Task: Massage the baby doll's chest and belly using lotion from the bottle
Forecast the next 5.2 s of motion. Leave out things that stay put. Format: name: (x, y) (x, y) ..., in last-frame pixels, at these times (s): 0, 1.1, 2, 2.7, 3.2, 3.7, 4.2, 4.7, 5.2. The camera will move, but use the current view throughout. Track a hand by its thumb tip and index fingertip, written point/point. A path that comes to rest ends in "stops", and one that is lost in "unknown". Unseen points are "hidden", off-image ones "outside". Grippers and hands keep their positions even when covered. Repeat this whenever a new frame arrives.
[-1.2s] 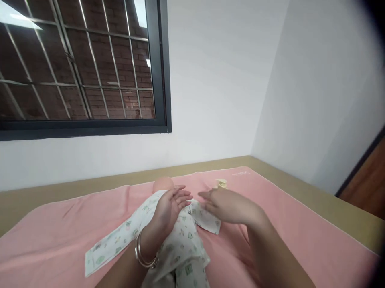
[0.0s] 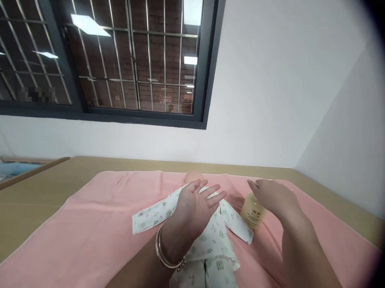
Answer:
baby doll in white patterned pajamas: (203, 236) (203, 236) (203, 236) (199, 225) (201, 233) stops
right hand: (253, 181)/(257, 193) (215, 250)/(211, 188) outside/(197, 216) (195, 207)/(186, 197) (194, 210)/(194, 194) (196, 208)/(193, 193) (201, 201)/(206, 189) (205, 198)/(203, 190) (205, 199)/(202, 188)

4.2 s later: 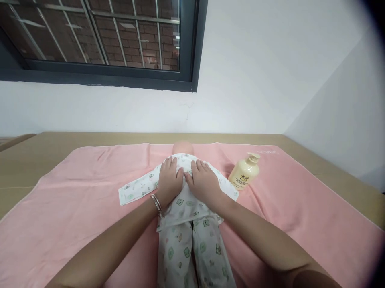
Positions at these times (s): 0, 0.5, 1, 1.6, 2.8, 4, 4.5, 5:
right hand: (186, 173)/(192, 160) (190, 169)/(189, 161) (191, 170)/(188, 159) (189, 172)/(189, 159) (190, 174)/(188, 167) (189, 168)/(189, 159) (189, 168)/(189, 158) (188, 174)/(187, 163)

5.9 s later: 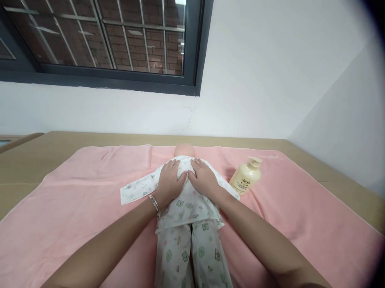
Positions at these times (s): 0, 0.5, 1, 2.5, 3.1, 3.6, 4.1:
right hand: (190, 171)/(191, 160) (189, 177)/(189, 167) (189, 174)/(190, 161) (190, 172)/(190, 162) (189, 171)/(189, 160) (188, 178)/(190, 168) (188, 175)/(185, 163)

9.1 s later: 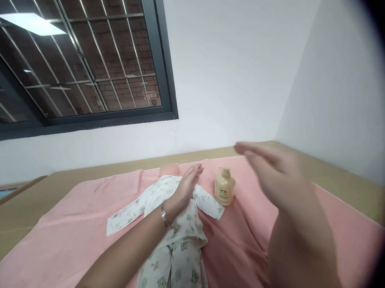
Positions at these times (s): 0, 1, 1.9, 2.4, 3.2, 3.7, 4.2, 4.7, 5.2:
baby doll in white patterned pajamas: (173, 220) (173, 220) (173, 220) (173, 220) (176, 227) (178, 226) (178, 227) (177, 226) (175, 229)
left hand: (196, 168)/(202, 165) (151, 185)/(167, 182) unknown
right hand: (246, 154)/(234, 147) (215, 180)/(217, 174) (129, 246)/(127, 201) (120, 277)/(94, 261) (165, 197)/(168, 184) (170, 194)/(171, 184) (170, 193)/(171, 182) (170, 193)/(171, 182) (172, 198)/(175, 188)

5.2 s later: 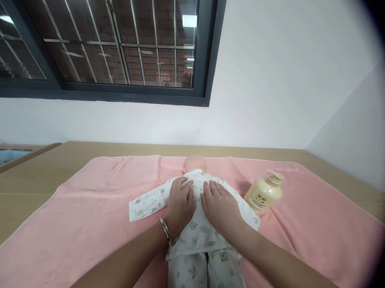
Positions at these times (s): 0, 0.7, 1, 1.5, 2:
right hand: (204, 193)/(205, 182) (202, 196)/(200, 184) (200, 188)/(202, 174) stops

